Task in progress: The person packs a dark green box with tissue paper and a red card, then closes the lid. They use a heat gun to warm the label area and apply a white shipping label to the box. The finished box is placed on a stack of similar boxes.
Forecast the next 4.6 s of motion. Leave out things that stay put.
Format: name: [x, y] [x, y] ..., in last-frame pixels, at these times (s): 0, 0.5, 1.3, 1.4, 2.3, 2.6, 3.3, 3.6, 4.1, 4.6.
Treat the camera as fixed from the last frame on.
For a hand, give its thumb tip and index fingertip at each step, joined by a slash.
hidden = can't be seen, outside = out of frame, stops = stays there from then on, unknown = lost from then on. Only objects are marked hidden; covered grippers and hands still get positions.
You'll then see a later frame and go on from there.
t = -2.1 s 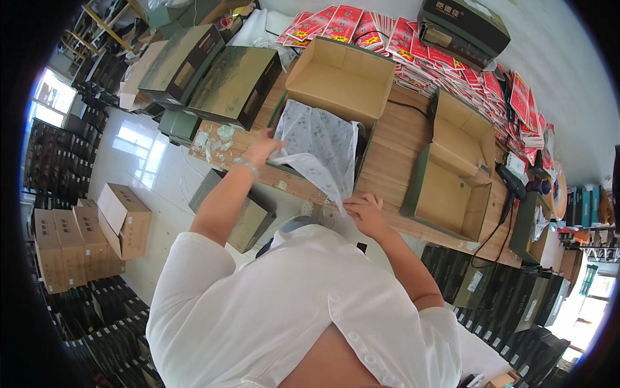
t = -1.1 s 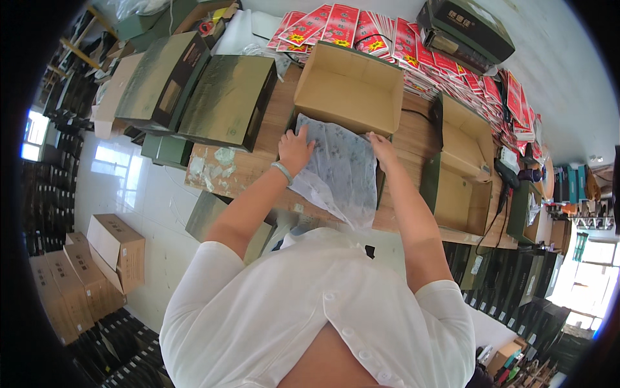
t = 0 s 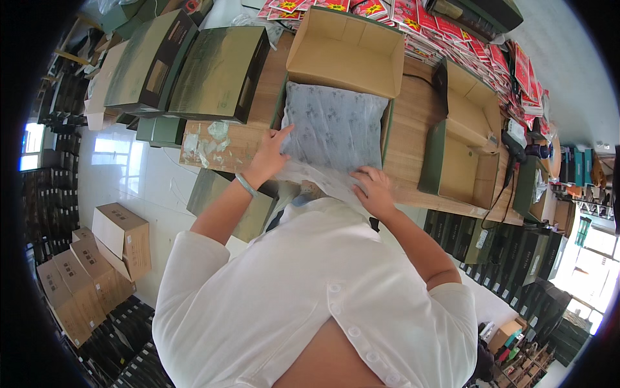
dark green shoe box: [338, 92] [338, 92] [338, 92] [338, 92] [338, 92] [338, 92] [338, 121] [331, 125] [328, 118] [265, 78]
white patterned tissue paper: [332, 136] [346, 163] [337, 151] [335, 148] [330, 141] [333, 144] [333, 144] hidden hidden hidden
left hand: [290, 158]/[292, 128] [297, 168]/[299, 161] [295, 170]/[280, 157] [292, 174]/[282, 157] [283, 175]/[276, 162] [274, 162]/[268, 149] [251, 134]/[270, 142] [270, 130]/[277, 132] [272, 120]/[270, 124] [264, 154]/[275, 152]
right hand: [356, 188]/[353, 176] [347, 179]/[351, 170] [352, 182]/[360, 167] [353, 179]/[363, 165] [351, 182]/[367, 157] [383, 130]/[397, 125] [408, 109]/[407, 101] [392, 149]/[389, 148] [377, 152]/[378, 153] [245, 147]/[246, 105]

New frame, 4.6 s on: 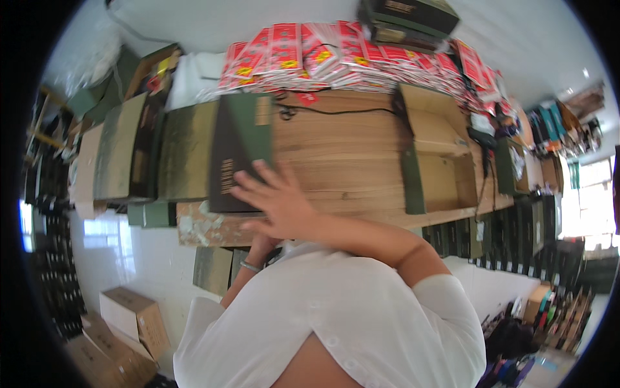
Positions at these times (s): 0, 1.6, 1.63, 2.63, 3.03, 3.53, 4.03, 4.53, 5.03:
dark green shoe box: [242, 152] [230, 161] stops
dark green shoe box with shipping sticker: [437, 150] [408, 170] [410, 170] [424, 167] [420, 166] [425, 166] [404, 171] [380, 150] [405, 151]
small white printed label: hidden hidden hidden hidden hidden hidden hidden [421, 121] [454, 126]
left hand: [257, 220]/[267, 216] [340, 197]/[329, 194] [344, 193]/[334, 191] [404, 161]/[399, 162] [412, 169]/[396, 164] [411, 160]/[409, 166] [378, 185]/[361, 177] [324, 166]/[308, 165] [397, 165]/[388, 132]
right hand: [247, 228]/[238, 189] [450, 170]/[459, 148] [451, 173]/[459, 155] [478, 176]/[461, 178] [478, 172]/[462, 177] [483, 162]/[468, 169] [449, 187]/[447, 188] [468, 174]/[459, 171] [478, 170]/[484, 172]

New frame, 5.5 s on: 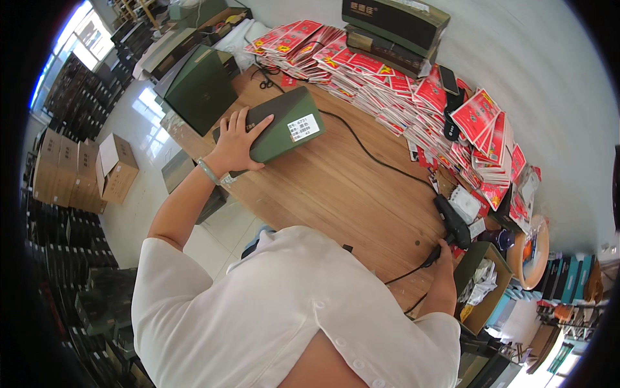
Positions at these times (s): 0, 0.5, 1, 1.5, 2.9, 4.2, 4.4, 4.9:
dark green shoe box with shipping sticker: [271, 129] [280, 140] [275, 138] [273, 136] stops
black hair dryer: [453, 225] [431, 205] [373, 169] [361, 168] [365, 179] [370, 164] [370, 155] [368, 148]
small white printed label: [303, 127] [301, 138] [266, 137] stops
left hand: [261, 165]/[273, 115] [265, 177]/[281, 133] [267, 179]/[276, 128] [267, 179]/[275, 125] [270, 155]/[259, 111] [269, 155]/[258, 111] unknown
right hand: [441, 236]/[440, 239] [417, 233]/[416, 234] [353, 209]/[371, 195] [338, 208]/[364, 191] [344, 217]/[371, 199] [348, 208]/[373, 191] [349, 199]/[379, 177] [344, 192]/[373, 178]

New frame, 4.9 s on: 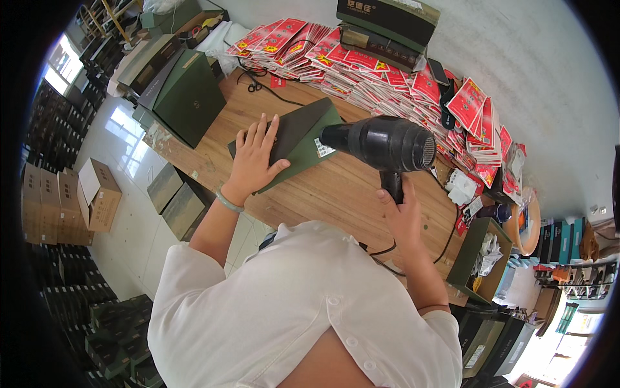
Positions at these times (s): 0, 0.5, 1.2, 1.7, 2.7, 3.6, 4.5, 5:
black hair dryer: [387, 145] [393, 146] [375, 156] [384, 159] [386, 174] [382, 149] [370, 167] [393, 166]
right hand: [376, 190]/[396, 173] [381, 189]/[400, 173] [365, 200]/[387, 180] [372, 202]/[391, 186] [374, 214]/[394, 194] [368, 193]/[390, 175] [362, 210]/[379, 192] [380, 206]/[400, 187]

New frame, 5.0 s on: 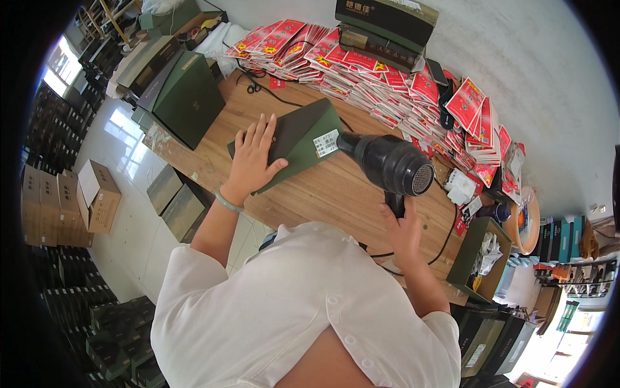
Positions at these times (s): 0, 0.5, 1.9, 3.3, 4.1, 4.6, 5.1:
dark green shoe box with shipping sticker: [288, 142] [289, 144] [287, 141] [318, 183] [317, 189] stops
black hair dryer: [392, 166] [392, 147] [386, 153] [441, 214] stops
small white printed label: [326, 144] [326, 144] [326, 144] [360, 190] [359, 199] stops
left hand: [290, 162]/[271, 117] [291, 163]/[273, 118] [289, 161]/[271, 115] [301, 220]/[324, 192] [309, 224]/[329, 199] stops
right hand: [379, 206]/[399, 187] [382, 190]/[400, 174] [373, 197]/[392, 178] [410, 196]/[421, 186] [376, 189]/[373, 178] [374, 192]/[377, 189] [377, 207]/[377, 203]

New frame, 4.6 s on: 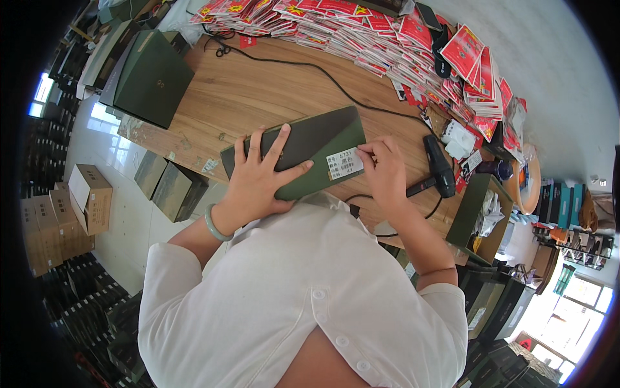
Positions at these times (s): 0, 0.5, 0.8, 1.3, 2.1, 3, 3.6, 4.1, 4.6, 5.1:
dark green shoe box: [151, 79] [151, 79] [151, 79] [151, 79] [136, 82] [208, 112] [216, 129] stops
dark green shoe box with shipping sticker: [295, 156] [296, 158] [296, 160] [295, 141] [342, 75] stops
small white printed label: [345, 163] [343, 169] [342, 175] [369, 177] [318, 122] [245, 113] [241, 134] [241, 134] [238, 132] [236, 133]
left hand: [288, 198]/[309, 169] [288, 200]/[309, 171] [287, 202]/[309, 172] [285, 185]/[304, 146] [165, 57]/[139, 38] [181, 141]/[191, 85] [202, 166]/[218, 131] [206, 161]/[223, 145] [211, 161]/[227, 135] [208, 159]/[220, 147]
right hand: [361, 154]/[365, 149] [365, 172]/[364, 167] [368, 177]/[367, 174] [384, 174]/[393, 167] [303, 127]/[335, 109] [234, 120]/[260, 100] [241, 140]/[256, 119] [242, 138]/[253, 119] [229, 122]/[248, 114] [211, 169]/[214, 123]

